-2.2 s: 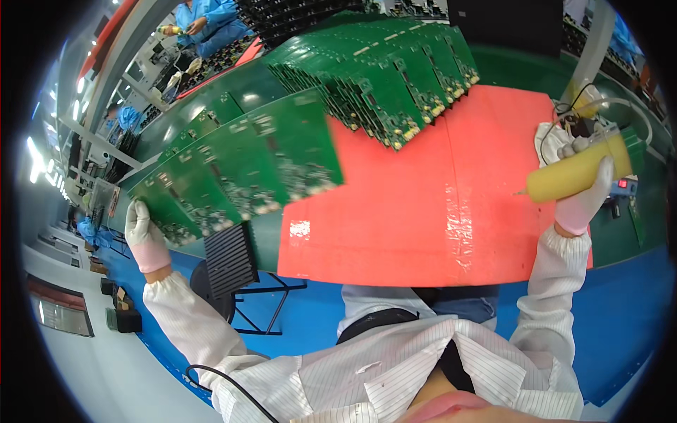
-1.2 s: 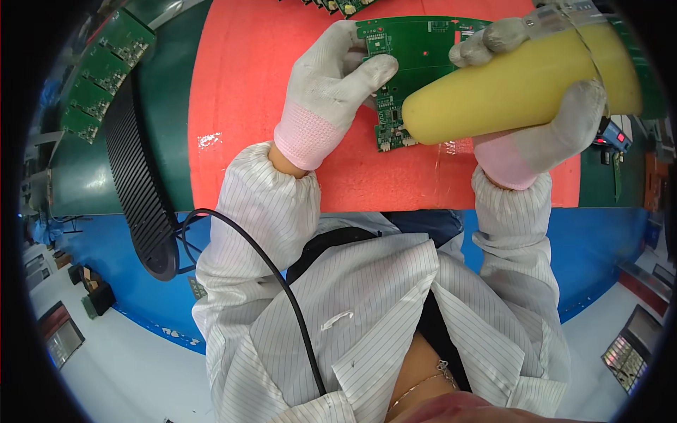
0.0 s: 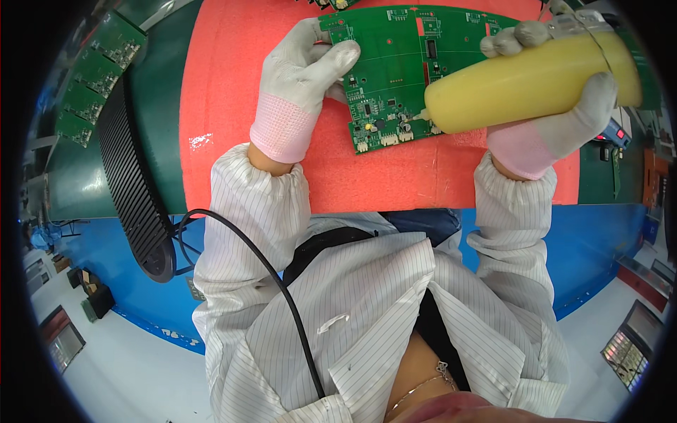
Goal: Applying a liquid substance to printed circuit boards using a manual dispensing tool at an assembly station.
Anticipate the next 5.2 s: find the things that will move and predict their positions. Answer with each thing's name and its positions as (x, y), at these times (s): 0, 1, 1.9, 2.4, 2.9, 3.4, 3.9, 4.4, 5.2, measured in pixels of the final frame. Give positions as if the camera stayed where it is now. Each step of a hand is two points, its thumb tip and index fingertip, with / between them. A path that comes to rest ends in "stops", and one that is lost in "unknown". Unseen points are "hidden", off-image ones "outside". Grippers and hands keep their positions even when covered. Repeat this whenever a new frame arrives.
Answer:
yellow glue squeeze bottle: (534, 82) (549, 85) (552, 84) (560, 91) (558, 94) (559, 93) (571, 98) (567, 90) (577, 96)
green circuit board panel: (426, 72) (421, 69) (414, 68) (424, 67) (424, 67) (429, 67) (406, 67) (397, 64) (384, 63)
left hand: (359, 43)/(348, 33) (346, 43)/(339, 27) (335, 43)/(323, 27) (300, 39)/(301, 32) (302, 42)/(304, 32) (308, 40)/(307, 31) (269, 51)/(265, 37) (261, 54)/(259, 41) (250, 52)/(255, 39)
right hand: (602, 82)/(555, 29) (618, 99)/(584, 44) (617, 92)/(570, 38) (622, 104)/(582, 58) (617, 103)/(583, 54) (640, 104)/(595, 52) (601, 83)/(585, 60) (632, 94)/(589, 55) (630, 104)/(600, 60)

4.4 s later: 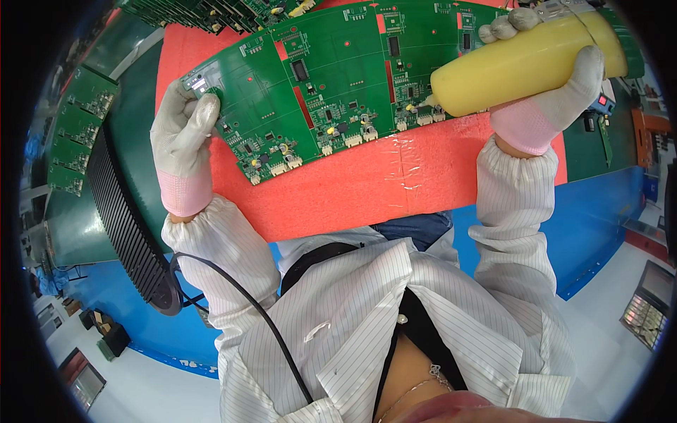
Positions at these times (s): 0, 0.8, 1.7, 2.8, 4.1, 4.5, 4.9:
yellow glue squeeze bottle: (529, 63) (543, 68) (570, 79) (578, 92) (566, 86) (431, 108) (419, 105)
green circuit board panel: (345, 75) (334, 77) (320, 79) (342, 75) (378, 74) (378, 67) (370, 74)
left hand: (210, 96)/(211, 80) (201, 95)/(208, 78) (175, 107)/(180, 88) (186, 101)/(192, 88) (240, 79)/(238, 67) (299, 67)/(291, 51) (305, 69)/(300, 56)
right hand: (604, 51)/(548, 19) (605, 64)/(561, 22) (612, 72)/(611, 57) (624, 98)/(601, 56) (635, 105)/(591, 38) (604, 132)/outside (513, 86)/outside

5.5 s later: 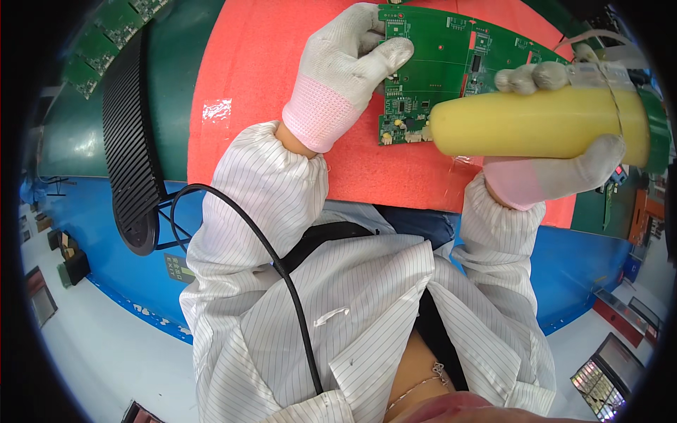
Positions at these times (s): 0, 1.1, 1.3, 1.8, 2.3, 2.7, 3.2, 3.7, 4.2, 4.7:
yellow glue squeeze bottle: (545, 124) (550, 134) (551, 135) (555, 137) (556, 138) (563, 145) (572, 153) (575, 155) (579, 161) (579, 161)
green circuit board panel: (471, 80) (481, 83) stops
right hand: (615, 166)/(582, 73) (605, 182)/(580, 86) unknown

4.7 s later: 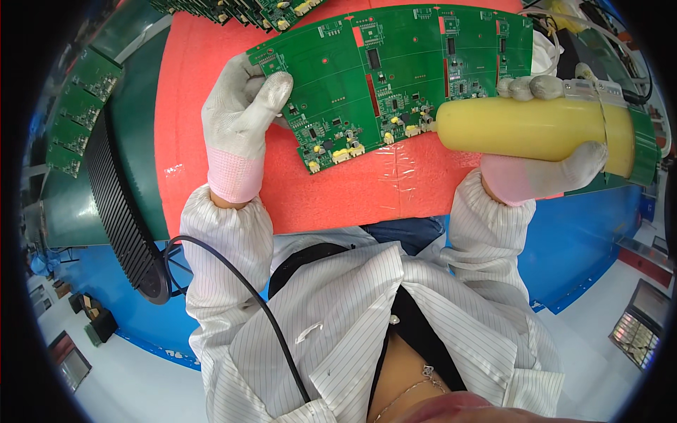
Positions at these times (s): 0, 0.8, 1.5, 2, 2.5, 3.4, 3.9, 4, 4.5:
yellow glue squeeze bottle: (542, 129) (548, 132) (552, 133) (563, 130) (556, 130) (560, 131) (562, 132) stops
green circuit board panel: (404, 77) (406, 77) (404, 76) (386, 75) (382, 74) (367, 74) stops
left hand: (287, 74)/(278, 60) (285, 74)/(276, 59) (285, 72)/(276, 64) (251, 79)/(244, 63) (247, 77)/(241, 62) (218, 86)/(223, 71) (224, 81)/(225, 66) stops
right hand: (599, 153)/(581, 75) (606, 158)/(586, 80) (608, 158)/(582, 97) (617, 166)/(607, 95) (604, 153)/(595, 93) (609, 151)/(606, 92) (614, 147)/(603, 90) (613, 148)/(604, 92) (613, 151)/(605, 103)

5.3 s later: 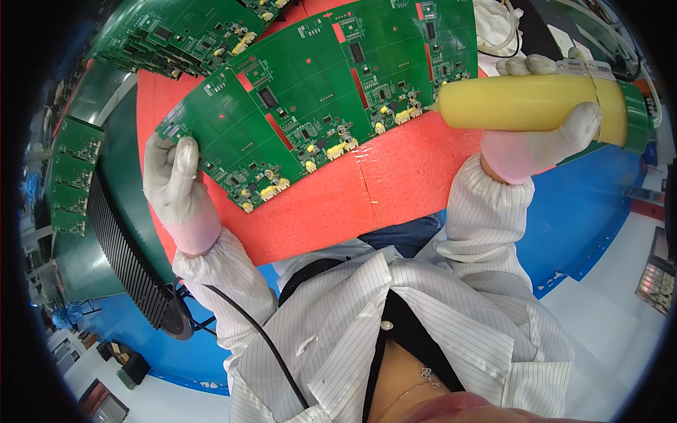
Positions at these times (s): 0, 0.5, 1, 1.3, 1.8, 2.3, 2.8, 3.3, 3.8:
yellow glue squeeze bottle: (537, 104) (541, 96) (542, 95) (545, 98) (544, 98) (550, 98) (554, 99) stops
left hand: (185, 140)/(184, 121) (176, 144)/(177, 128) (166, 149)/(168, 133) (164, 152)/(170, 137) (160, 159)/(163, 137) (151, 156)/(156, 137) stops
right hand: (594, 114)/(567, 68) (590, 96)/(564, 63) (586, 98)/(570, 52) (594, 97)/(571, 67) (594, 107)/(569, 57) (585, 91)/(570, 51) (592, 103)/(581, 63) (595, 103)/(584, 61) (600, 106)/(581, 71)

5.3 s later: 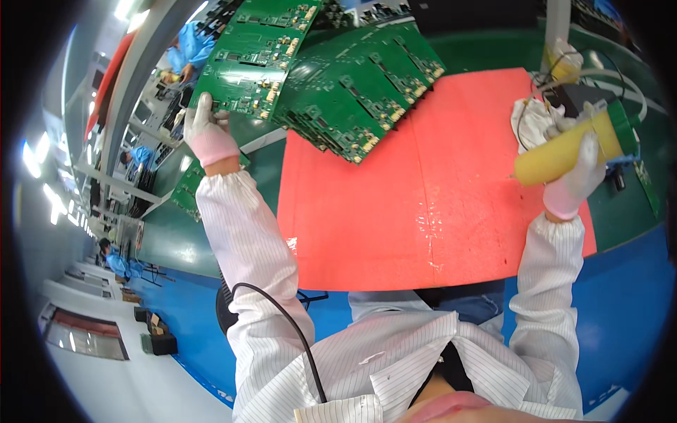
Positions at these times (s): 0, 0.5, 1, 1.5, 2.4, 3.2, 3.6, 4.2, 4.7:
yellow glue squeeze bottle: (574, 148) (567, 147) (564, 149) (565, 147) (541, 127) (553, 133) (544, 166) (414, 192) (419, 189)
green circuit board panel: (257, 55) (247, 70) (263, 42) (282, 67) (277, 70) (277, 70) hidden hidden hidden
green circuit board panel: (190, 190) (190, 190) (190, 190) (190, 190) (208, 176) (222, 183) (398, 194) (415, 188) (417, 188)
left hand: (207, 96)/(210, 97) (203, 100)/(207, 103) (223, 66)/(219, 67) (250, 109)/(251, 96) (186, 197)/(180, 207) (150, 223)/(157, 217) (340, 182)/(343, 176) (371, 193)/(372, 179) (372, 193)/(371, 175)
right hand: (589, 132)/(582, 110) (582, 133)/(579, 109) (580, 131)/(576, 111) (582, 132)/(581, 114) (564, 101)/(554, 92) (586, 102)/(556, 85) (629, 150)/(563, 86) (453, 175)/(404, 146) (461, 174)/(407, 145)

